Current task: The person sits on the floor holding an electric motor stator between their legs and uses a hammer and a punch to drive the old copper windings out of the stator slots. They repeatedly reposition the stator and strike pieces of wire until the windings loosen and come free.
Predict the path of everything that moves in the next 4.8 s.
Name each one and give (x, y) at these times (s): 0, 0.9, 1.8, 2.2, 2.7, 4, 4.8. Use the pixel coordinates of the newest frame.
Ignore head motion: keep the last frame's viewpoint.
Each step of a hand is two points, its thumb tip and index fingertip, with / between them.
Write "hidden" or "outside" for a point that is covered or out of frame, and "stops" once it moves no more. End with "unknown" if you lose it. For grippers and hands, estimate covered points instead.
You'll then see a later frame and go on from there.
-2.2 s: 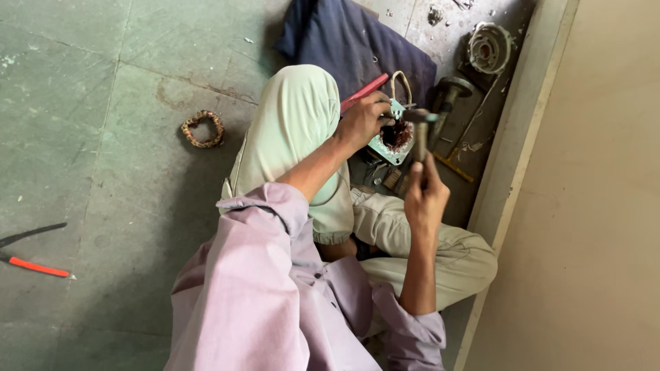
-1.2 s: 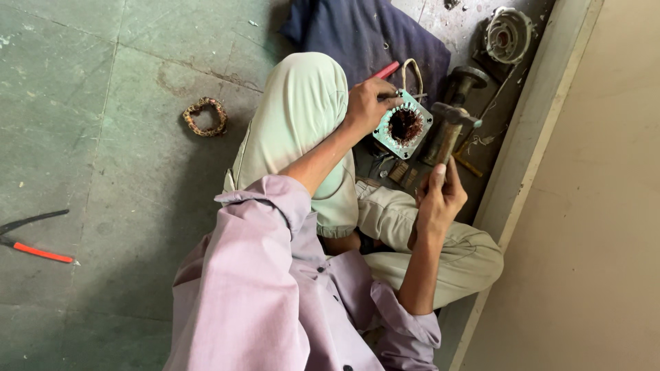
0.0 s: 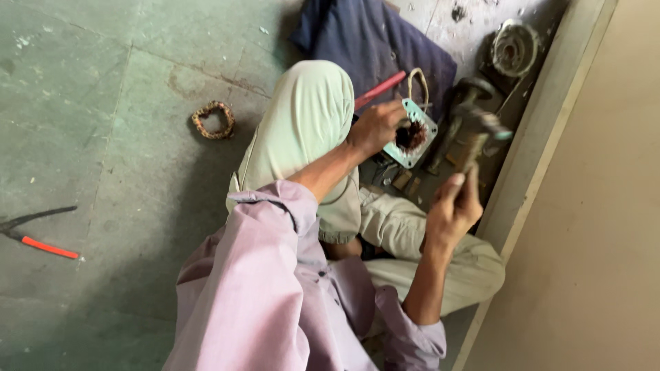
wooden-handled hammer: (466, 162) (466, 173) (431, 149) (460, 163) (428, 157) (443, 186) (445, 163)
small metal punch: (404, 124) (399, 108) (407, 119) (405, 121) hidden (399, 117) (406, 125)
left hand: (406, 122)/(404, 118) (411, 111)/(402, 104) (413, 119)/(409, 113) (410, 114)/(409, 110) (409, 119)/(407, 117) (409, 122)/(403, 113) (404, 124)/(406, 122)
right hand: (453, 175)/(463, 158) (461, 180)/(468, 162) (431, 167)/(438, 155) (451, 178)/(457, 164) (425, 173)/(432, 160) (447, 189)/(438, 187) (441, 179)/(449, 163)

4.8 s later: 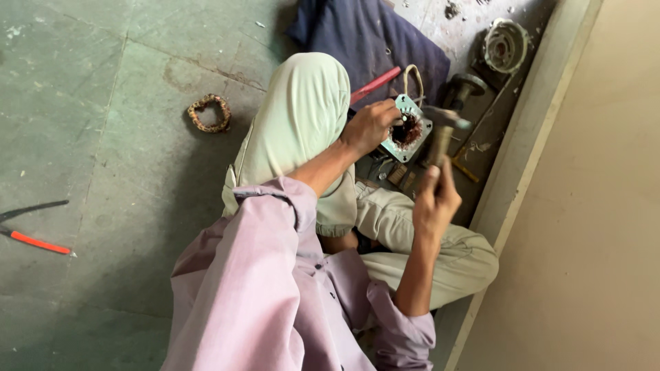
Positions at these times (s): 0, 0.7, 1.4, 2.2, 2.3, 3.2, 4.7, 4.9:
wooden-handled hammer: (437, 155) (477, 164) (434, 178) (420, 153) (429, 154) (417, 156) (427, 155) (429, 155)
small metal punch: (399, 118) (393, 115) (387, 112) (396, 120) (398, 120) hidden (396, 119) (396, 121)
left hand: (397, 117)/(399, 115) (392, 111)/(396, 109) (395, 115)/(388, 109) (396, 121)/(398, 116) (396, 120)/(396, 116) (384, 115)/(389, 117) (391, 119)/(394, 116) (394, 122)/(395, 117)
right hand: (434, 170)/(441, 154) (427, 188)/(430, 168) (434, 186)/(431, 174) (418, 164)/(420, 151) (423, 166)/(427, 152) (412, 170)/(412, 166) (421, 166)/(427, 152) (428, 169)/(434, 153)

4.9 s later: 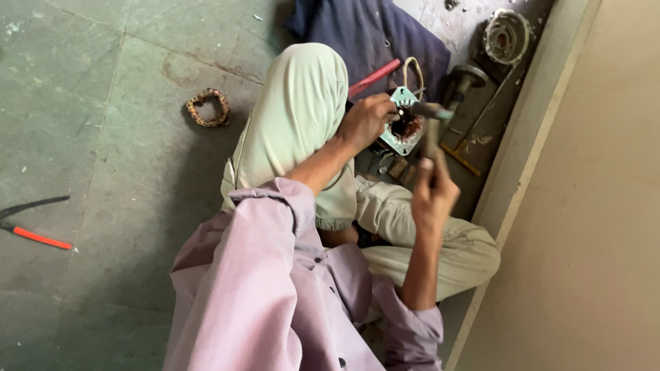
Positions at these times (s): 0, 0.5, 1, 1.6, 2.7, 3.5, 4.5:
wooden-handled hammer: (430, 146) (471, 153) (440, 152) (442, 165) (472, 175) (462, 174) (447, 178)
left hand: (394, 115)/(396, 109) (392, 116)/(392, 114) (394, 103)/(389, 95) (394, 106)/(390, 99) (384, 112)/(390, 112) (390, 112)/(386, 108) (380, 116)/(388, 114)
right hand: (429, 161)/(436, 144) (451, 163)/(446, 168) (441, 162)/(439, 146) (443, 170)/(439, 161) (449, 175)/(458, 160) (466, 184)/(457, 170) (450, 181)/(443, 173)

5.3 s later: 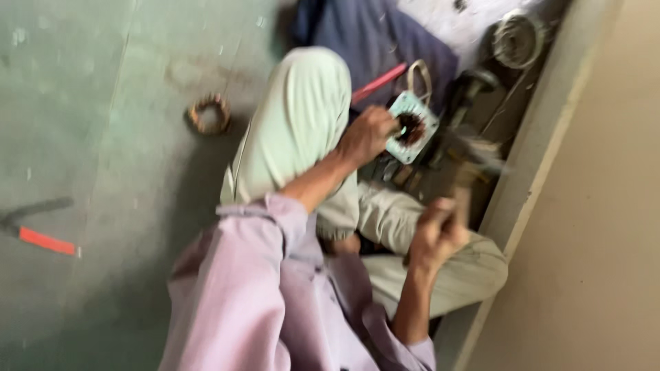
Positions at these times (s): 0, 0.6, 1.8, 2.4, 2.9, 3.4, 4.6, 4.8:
wooden-handled hammer: (462, 191) (478, 193) (424, 167) (419, 170) (426, 171) (500, 202) (419, 166) (464, 170)
right hand: (447, 201)/(455, 180) (465, 199)/(464, 178) (421, 185)/(429, 171) (416, 182)/(419, 169) (427, 189)/(431, 175) (495, 204)/(484, 195) (418, 180)/(424, 165) (449, 189)/(458, 170)

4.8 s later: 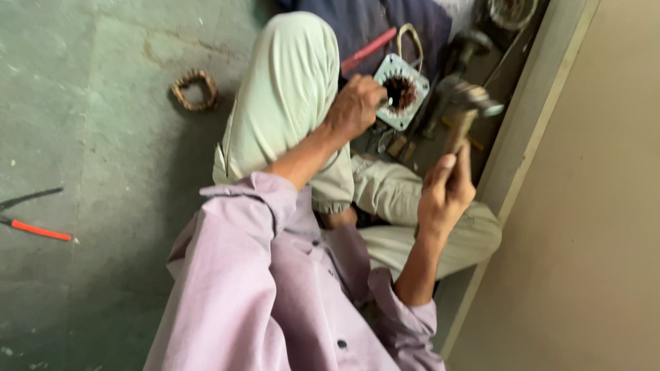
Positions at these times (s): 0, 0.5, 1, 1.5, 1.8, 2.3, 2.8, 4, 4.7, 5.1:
wooden-handled hammer: (458, 136) (409, 130) (429, 143) (426, 156) (427, 155) (423, 157) (424, 157) (414, 138) (415, 141) (410, 137)
small metal punch: (387, 101) (386, 99) (386, 98) (362, 66) (360, 65) (367, 68) (369, 70) (362, 64) (369, 75) (366, 78)
left hand: (372, 94)/(383, 95) (375, 96)/(382, 95) (377, 97)/(383, 89) (374, 62)/(363, 58) (374, 58)/(361, 52) (377, 62)/(369, 63) (380, 67)/(369, 65) (374, 62)/(365, 64) (380, 77)/(371, 76) (378, 77)/(367, 78)
right hand: (443, 156)/(451, 137) (415, 149)/(424, 132) (429, 150)/(419, 143) (431, 154)/(422, 147) (430, 154)/(422, 147) (424, 154)/(417, 156) (423, 155)/(419, 154) (407, 133)/(409, 130) (410, 135)/(409, 131) (412, 121)/(406, 125)

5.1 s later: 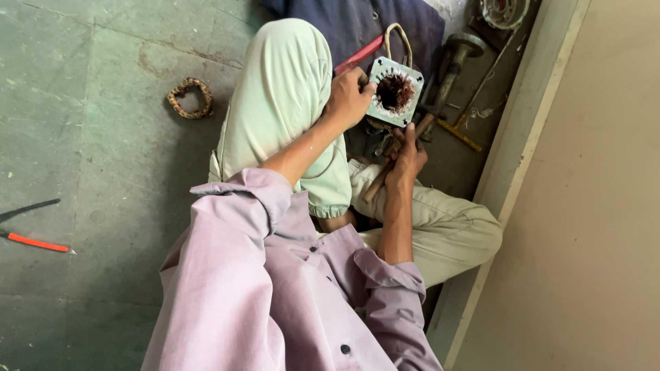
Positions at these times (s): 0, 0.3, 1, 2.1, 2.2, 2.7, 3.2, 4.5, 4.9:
wooden-handled hammer: (409, 140) (405, 143) (404, 144) (458, 173) (414, 158) (472, 171) (428, 153) (469, 159) (442, 160)
small metal punch: (363, 85) (368, 83) (384, 107) (391, 115) (386, 114) (388, 109) (391, 115) (387, 97) (376, 86)
left hand: (374, 83)/(364, 84) (381, 86)/(372, 81) (380, 109)/(380, 105) (384, 117)/(388, 111) (385, 117)/(387, 109) (384, 115)/(386, 109) (383, 115)/(385, 109) (393, 107)/(384, 98) (386, 91)/(380, 83)
right hand: (411, 125)/(405, 129) (404, 128)/(400, 133) (401, 129)/(397, 134) (443, 184)/(437, 174) (415, 178)/(414, 172) (454, 186)/(454, 173) (422, 173)/(425, 163) (468, 167)/(455, 163) (442, 164)/(433, 160)

